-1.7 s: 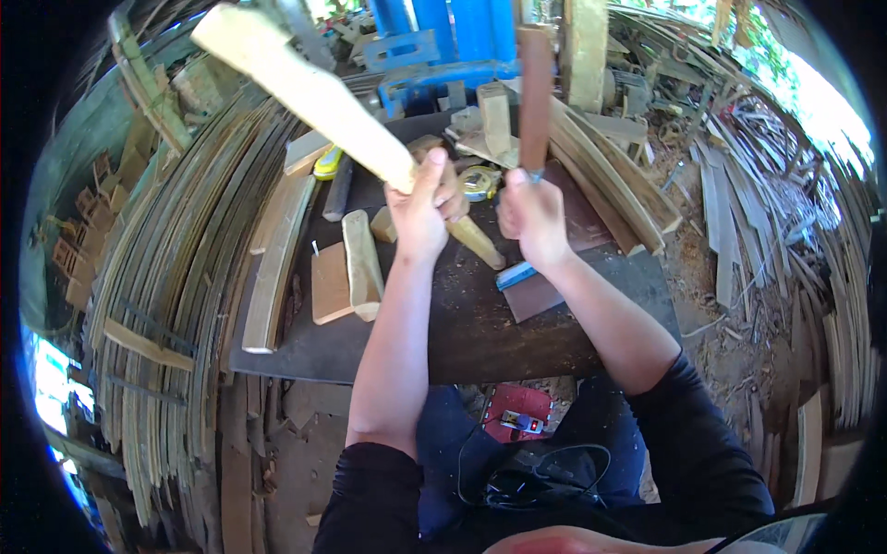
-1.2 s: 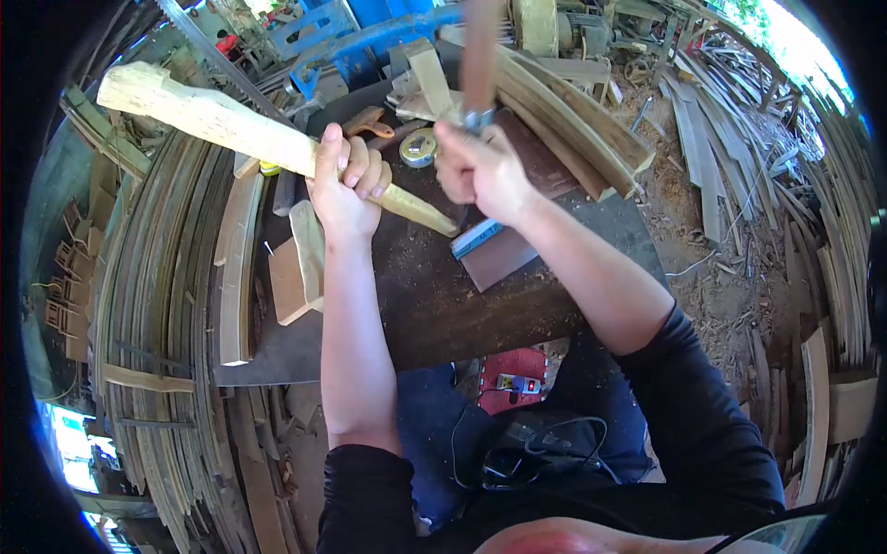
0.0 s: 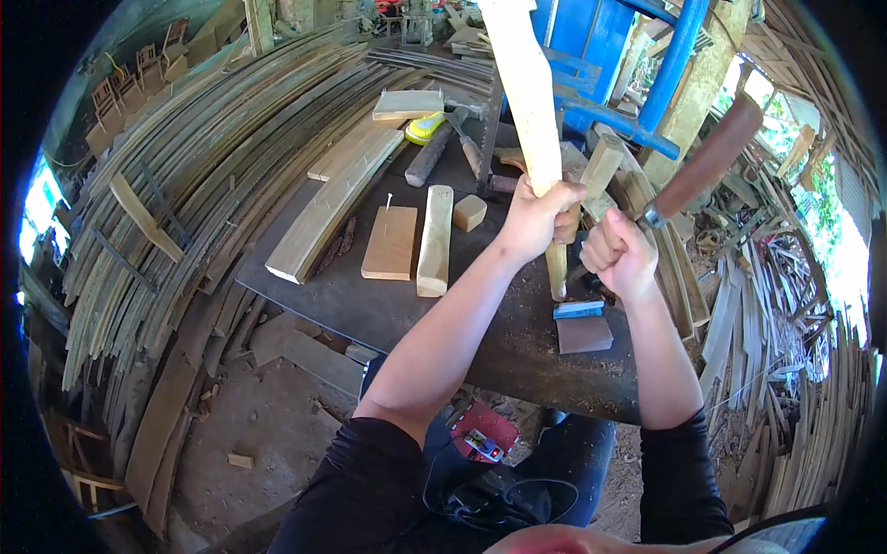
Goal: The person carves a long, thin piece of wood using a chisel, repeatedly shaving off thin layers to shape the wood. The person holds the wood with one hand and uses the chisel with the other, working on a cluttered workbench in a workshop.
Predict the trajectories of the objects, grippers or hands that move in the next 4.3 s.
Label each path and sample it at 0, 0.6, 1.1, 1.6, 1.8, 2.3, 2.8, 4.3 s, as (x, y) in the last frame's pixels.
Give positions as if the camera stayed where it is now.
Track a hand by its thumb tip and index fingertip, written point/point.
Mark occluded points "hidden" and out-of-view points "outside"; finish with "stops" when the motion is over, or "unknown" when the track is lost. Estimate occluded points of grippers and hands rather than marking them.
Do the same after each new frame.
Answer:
long tapered pale wood piece: (542, 155) (543, 170) (550, 164) (551, 159) (552, 163) (551, 165) (552, 170) (551, 226)
chisel with brown wooden handle: (654, 215) (641, 219) (636, 222) (628, 223) (643, 217) (656, 225) (648, 232) hidden
left hand: (582, 188)/(558, 199) (577, 190)/(557, 202) (585, 192)/(563, 205) (584, 188)/(574, 199) (586, 188)/(568, 200) (585, 192)/(564, 205) (586, 191)/(560, 209) (571, 166)/(549, 190)
right hand: (615, 209)/(626, 250) (601, 216)/(614, 257) (608, 213)/(618, 256) (595, 218)/(606, 255) (601, 211)/(610, 252) (615, 217)/(620, 259) (615, 221)/(621, 262) (642, 195)/(627, 195)

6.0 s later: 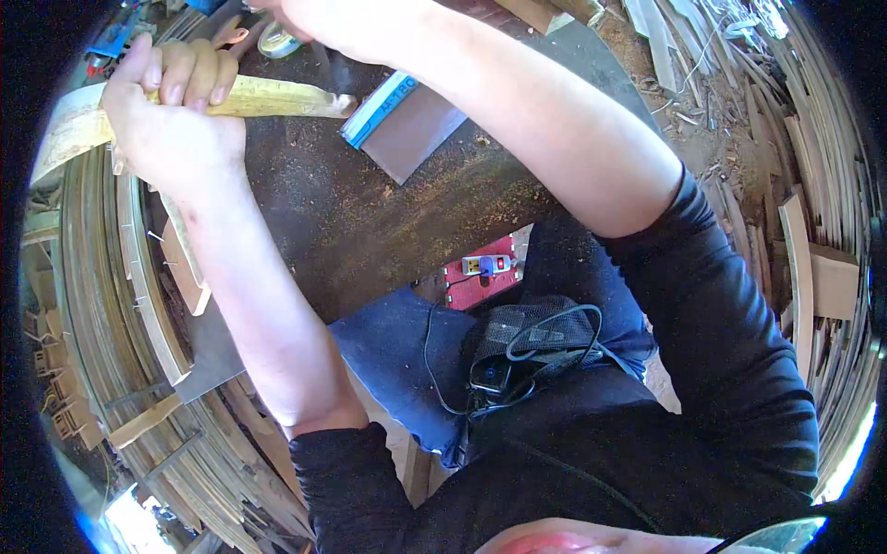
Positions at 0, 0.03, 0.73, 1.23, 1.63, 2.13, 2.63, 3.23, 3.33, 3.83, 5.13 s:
long tapered pale wood piece: (208, 100) (207, 101) (211, 98) (208, 99) (209, 95) (215, 103) (217, 104) (214, 105) (218, 89) (214, 98) (232, 91)
left hand: (141, 43)/(146, 91) (140, 44)/(146, 92) (149, 45)/(145, 98) (147, 43)/(150, 94) (149, 42)/(149, 90) (148, 42)/(149, 98) (147, 44)/(151, 94) (147, 49)/(147, 97) (147, 41)/(148, 90) (143, 47)/(144, 94) (138, 61)/(139, 107)

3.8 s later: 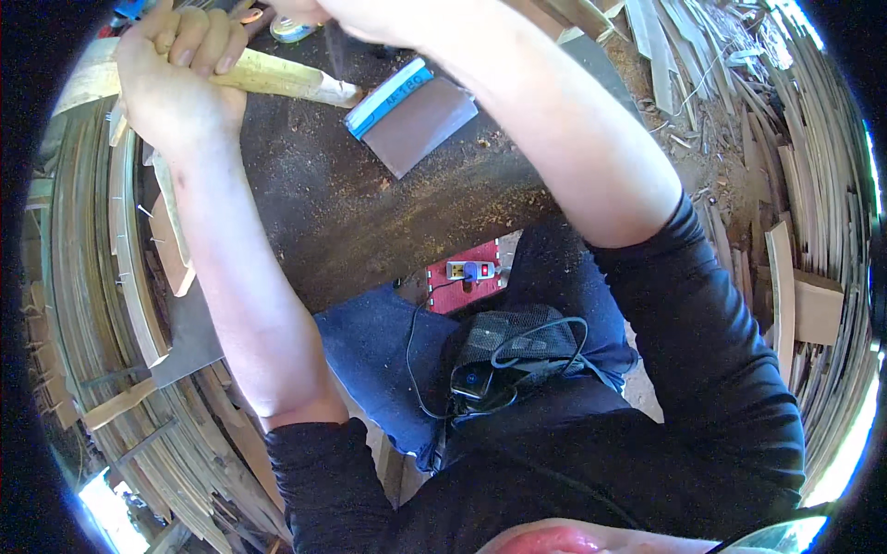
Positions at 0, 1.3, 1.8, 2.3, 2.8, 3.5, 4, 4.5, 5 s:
long tapered pale wood piece: (224, 72) (243, 67) (234, 66) (237, 69) (225, 79) (234, 71) (235, 63) (208, 69) (150, 53)
chisel with brown wooden handle: (334, 48) hidden hidden hidden hidden hidden hidden hidden outside
left hand: (164, 10)/(157, 57) (156, 24)/(149, 71) (170, 7)/(161, 55) (166, 10)/(164, 51) (160, 18)/(155, 68) (162, 8)/(157, 58) (168, 8)/(165, 53) (169, 6)/(169, 56) outside/(203, 31)

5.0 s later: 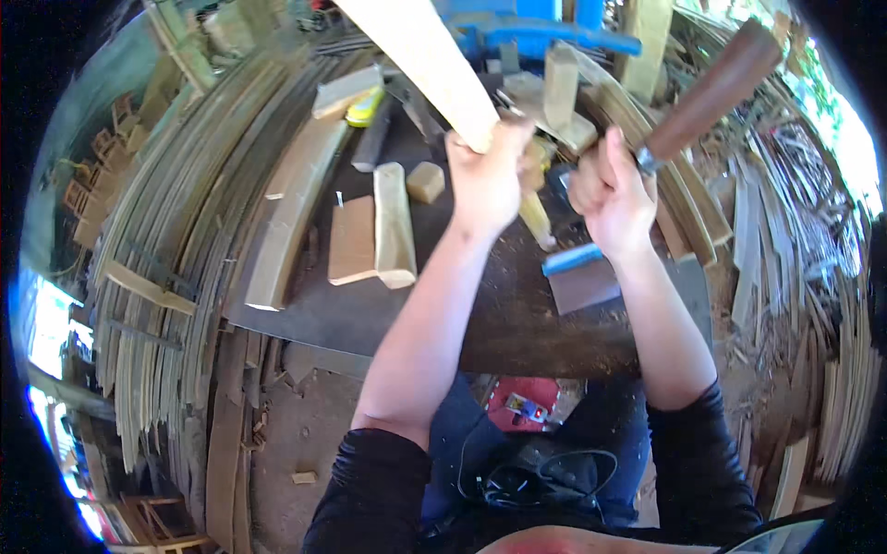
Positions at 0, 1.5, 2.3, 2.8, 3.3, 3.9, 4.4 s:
long tapered pale wood piece: (471, 118) (354, 91) (495, 88) (510, 77) (489, 89) (490, 83) (501, 81)
chisel with brown wooden handle: (649, 157) (609, 159) (619, 105) (625, 62) (614, 53) (601, 65) (624, 63)
left hand: (525, 120)/(514, 142) (296, 58)/(348, 31) outside outside outside outside outside
right hand: (620, 132)/(619, 185) (571, 147)/(585, 190) outside/(525, 22) (567, 28)/(544, 55) (583, 22)/(577, 83) (580, 26)/(561, 77) (568, 30)/(553, 79)

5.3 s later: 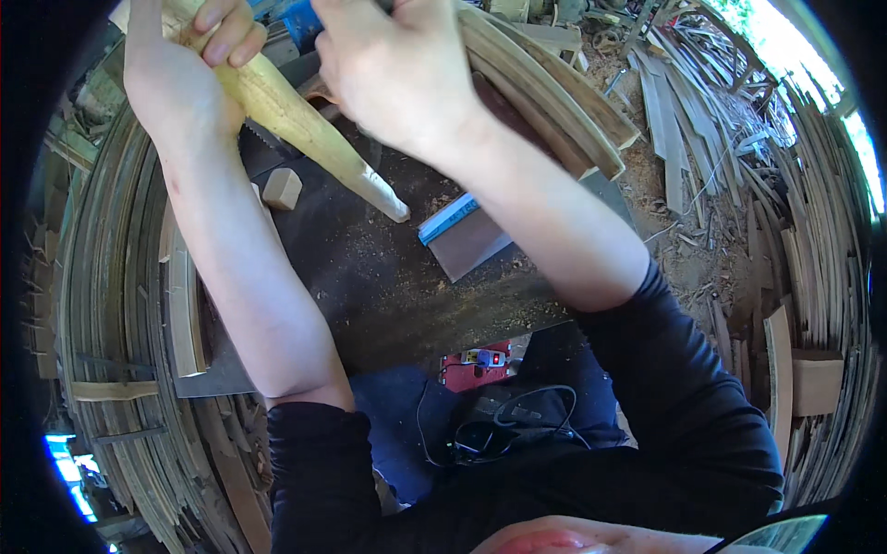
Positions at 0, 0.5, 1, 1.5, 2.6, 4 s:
chisel with brown wooden handle: hidden hidden (363, 4) outside (356, 42) outside
right hand: outside/(316, 44) outside/(314, 53) (290, 32)/(307, 90) outside/(330, 41) (311, 39)/(328, 92) (308, 15)/(339, 80)

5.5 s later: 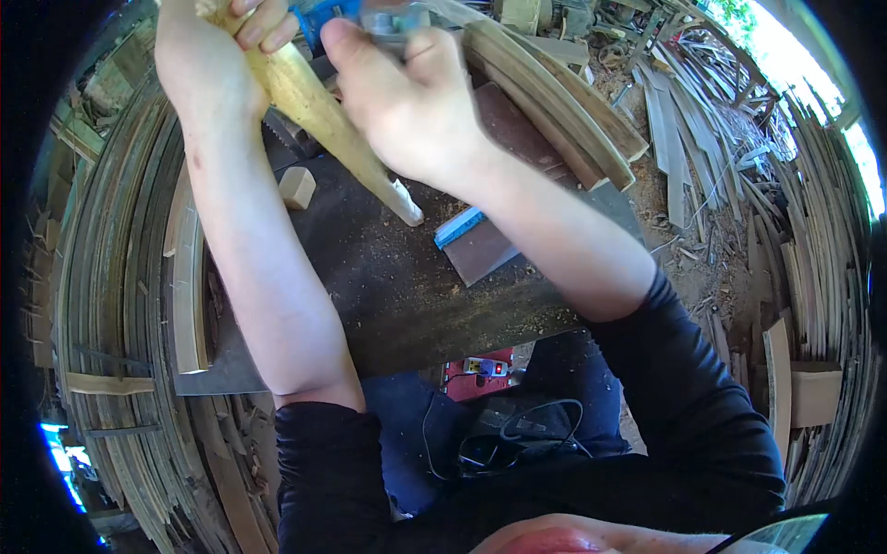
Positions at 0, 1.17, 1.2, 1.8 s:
long tapered pale wood piece: (283, 75) (275, 74) (281, 66) (253, 66)
chisel with brown wooden handle: (394, 22) (383, 23) (404, 2) (336, 37)
right hand: (347, 7)/(354, 62) (334, 30)/(342, 80) (346, 20)/(351, 71) (317, 57)/(322, 92)

